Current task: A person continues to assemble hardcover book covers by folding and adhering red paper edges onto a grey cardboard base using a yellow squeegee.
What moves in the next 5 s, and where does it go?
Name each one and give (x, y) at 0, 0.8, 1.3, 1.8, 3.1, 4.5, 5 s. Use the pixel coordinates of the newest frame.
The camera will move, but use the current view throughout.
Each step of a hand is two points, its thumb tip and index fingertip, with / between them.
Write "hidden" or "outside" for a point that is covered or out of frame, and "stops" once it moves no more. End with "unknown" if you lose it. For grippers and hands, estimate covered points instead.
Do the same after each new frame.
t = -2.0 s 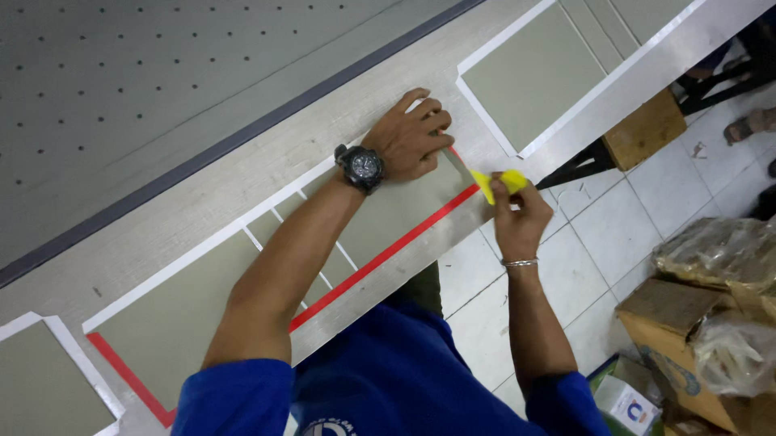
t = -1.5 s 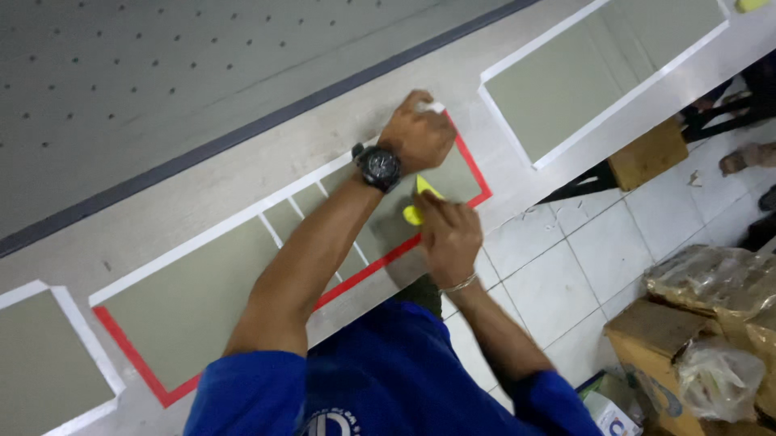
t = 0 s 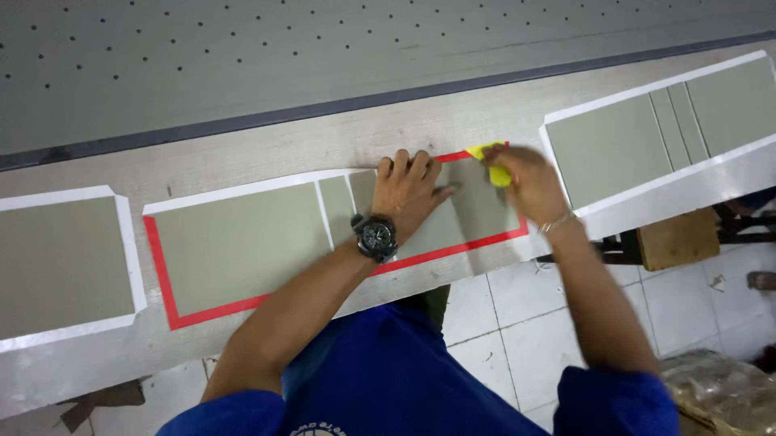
yellow squeegee: (492, 165) (460, 193) (453, 138) (525, 123) (272, 213) (596, 138) (641, 157)
red and grey book cover: (343, 230) (339, 232) (385, 213) (375, 211) (353, 226) (394, 224) (299, 98)
left hand: (455, 192)/(434, 167) (370, 211)/(346, 162) (389, 193)/(368, 159) (363, 217)/(357, 173) (261, 228)/(254, 196) (255, 246)/(213, 213) unknown
right hand: (499, 178)/(488, 163) (458, 191)/(462, 185) (444, 141)/(433, 138) (510, 132)/(510, 127) (278, 222)/(267, 218) (595, 132)/(600, 138) (641, 160)/(638, 157)

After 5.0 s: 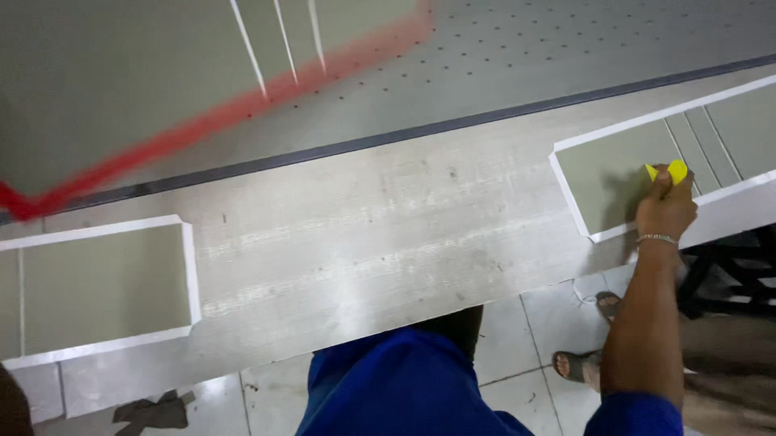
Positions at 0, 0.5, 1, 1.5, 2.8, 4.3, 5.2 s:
yellow squeegee: (666, 172) (417, 281) (516, 204) (620, 274) (508, 234) (533, 173) (469, 214)
red and grey book cover: (302, 96) (246, 16) (611, 59) stops
red and grey book cover: (694, 154) (465, 243) (407, 264) (414, 261) (387, 262) (398, 251) (385, 261)
right hand: (666, 175)/(663, 172) (432, 286)/(424, 259) (520, 205)/(516, 197) (619, 260)/(621, 265) (516, 244)/(516, 232) (531, 178)/(523, 171) (474, 215)/(470, 210)

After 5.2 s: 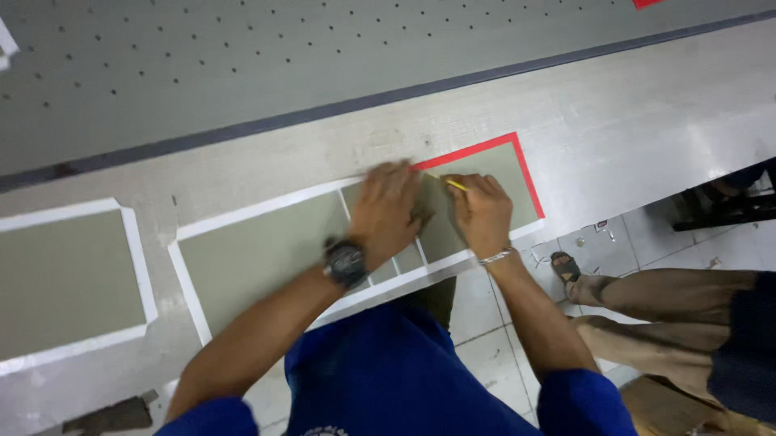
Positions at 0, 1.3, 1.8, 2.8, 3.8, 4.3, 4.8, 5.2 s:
yellow squeegee: (451, 183) (454, 185) (521, 137) (356, 169) (471, 135) (642, 202) (638, 246) (641, 230)
red and grey book cover: (367, 236) (434, 209) (434, 207) (432, 204) (442, 204) (444, 208) (447, 208) (403, 161)
left hand: (416, 218)/(416, 171) (424, 208)/(416, 164) (417, 200)/(412, 173) (345, 207)/(338, 171) (258, 208)/(281, 187) (407, 189)/(379, 135) (492, 165)/(485, 151) (396, 229)/(391, 236)
right hand: (456, 184)/(452, 179) (455, 186)/(447, 183) (514, 138)/(523, 142) (372, 173)/(356, 171) (478, 146)/(479, 135) (644, 195)/(646, 193) (641, 242)/(639, 239) (642, 225)/(640, 220)

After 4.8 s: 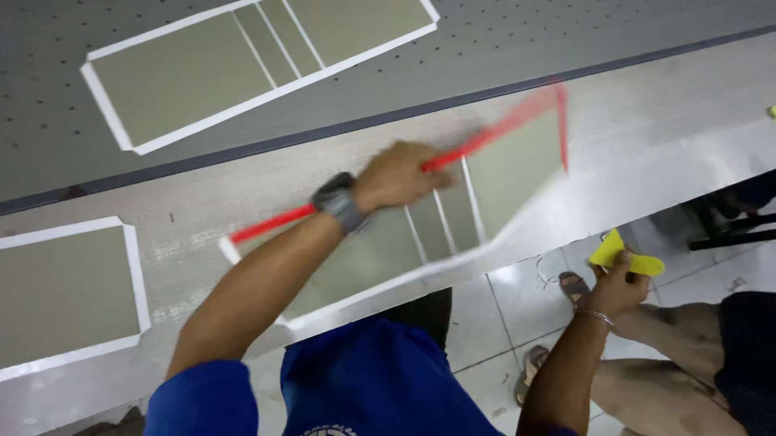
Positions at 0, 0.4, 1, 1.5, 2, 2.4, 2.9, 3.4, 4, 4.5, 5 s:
yellow squeegee: (624, 257) (622, 240) (520, 236) (556, 225) (545, 212) (480, 222) (518, 182) (533, 63) (561, 141) (622, 171) (489, 130)
red and grey book cover: (418, 218) (370, 174) (384, 222) (352, 249) (346, 258) (346, 258) (350, 257) (345, 249) (354, 226) stops
red and grey book cover: (269, 48) (269, 48) (269, 48) (269, 48) (269, 48) (269, 48) (269, 48) (548, 1) (612, 54) (658, 132) (643, 141)
left hand: (455, 176)/(453, 164) (365, 237)/(360, 243) (435, 235)/(446, 207) (420, 214)/(411, 208) (478, 190)/(518, 162) (482, 179)/(490, 178) (462, 136)/(471, 129) (424, 202)/(407, 160) (413, 203)/(389, 156) (418, 199)/(391, 164) (415, 195)/(402, 163)
right hand: (626, 253)/(625, 250) (622, 235)/(621, 230) (522, 244)/(527, 236) (547, 219)/(552, 218) (535, 208)/(538, 212) (484, 232)/(480, 218) (500, 177)/(496, 175) (521, 57)/(538, 51) (548, 137)/(569, 119) (606, 154)/(615, 157) (481, 144)/(482, 133)

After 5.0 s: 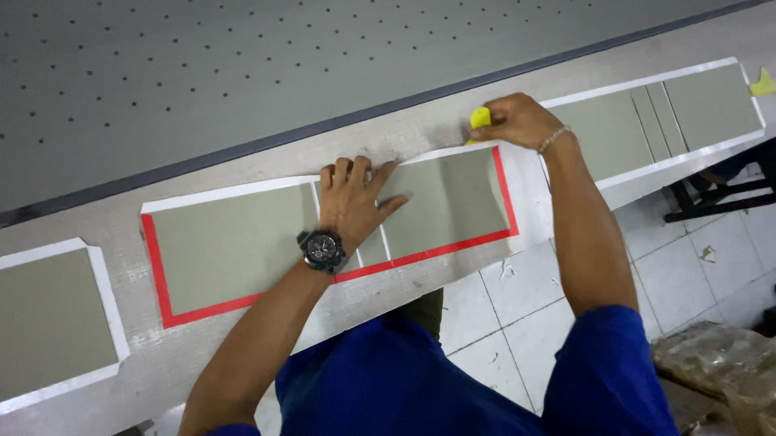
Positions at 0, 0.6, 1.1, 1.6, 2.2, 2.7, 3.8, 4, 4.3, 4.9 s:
yellow squeegee: (479, 124) (474, 155) (418, 174) (442, 161) (423, 148) (349, 190) (289, 179) (243, 253) (235, 211) (537, 133)
red and grey book cover: (342, 226) (342, 230) (340, 231) (339, 233) (367, 230) (368, 230) (353, 237) (350, 238) (366, 236) (381, 224)
left hand: (404, 196)/(389, 163) (391, 223)/(384, 179) (390, 223)/(372, 185) (365, 199)/(364, 178) (326, 229)/(299, 196) (314, 248)/(299, 215) (224, 263)/(212, 230) (205, 257)/(210, 238) (201, 255)/(208, 247) (251, 250)/(220, 225)
right hand: (471, 139)/(471, 127) (473, 156)/(463, 156) (426, 182)/(416, 181) (446, 176)/(444, 168) (410, 155)/(406, 150) (353, 194)/(339, 194) (284, 191)/(279, 188) (248, 259)/(238, 255) (230, 221)/(237, 216) (529, 133)/(537, 136)

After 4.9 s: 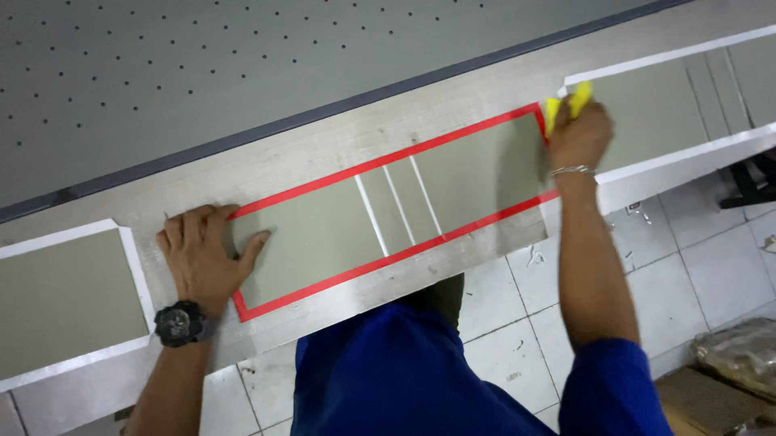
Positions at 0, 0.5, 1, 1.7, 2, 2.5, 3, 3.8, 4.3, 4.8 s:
yellow squeegee: (567, 107) (502, 136) (530, 146) (573, 162) (562, 226) (502, 183) (507, 120) (527, 117) (463, 162) (449, 140)
red and grey book cover: (393, 206) (364, 225) (383, 159) (424, 6) stops
red and grey book cover: (65, 305) (65, 305) (32, 319) (332, 254) (329, 241) (328, 254) (331, 250) (331, 247) (337, 245) (339, 249)
left hand: (264, 232)/(234, 208) (236, 233)/(206, 226) outside (365, 248)/(340, 219) (455, 185)/(459, 163) (475, 172)/(510, 145) (458, 111)/(466, 108) (422, 185)/(380, 131) (430, 195)/(401, 172) (404, 235)/(391, 185)
right hand: (558, 107)/(567, 109) (501, 129)/(512, 129) unknown

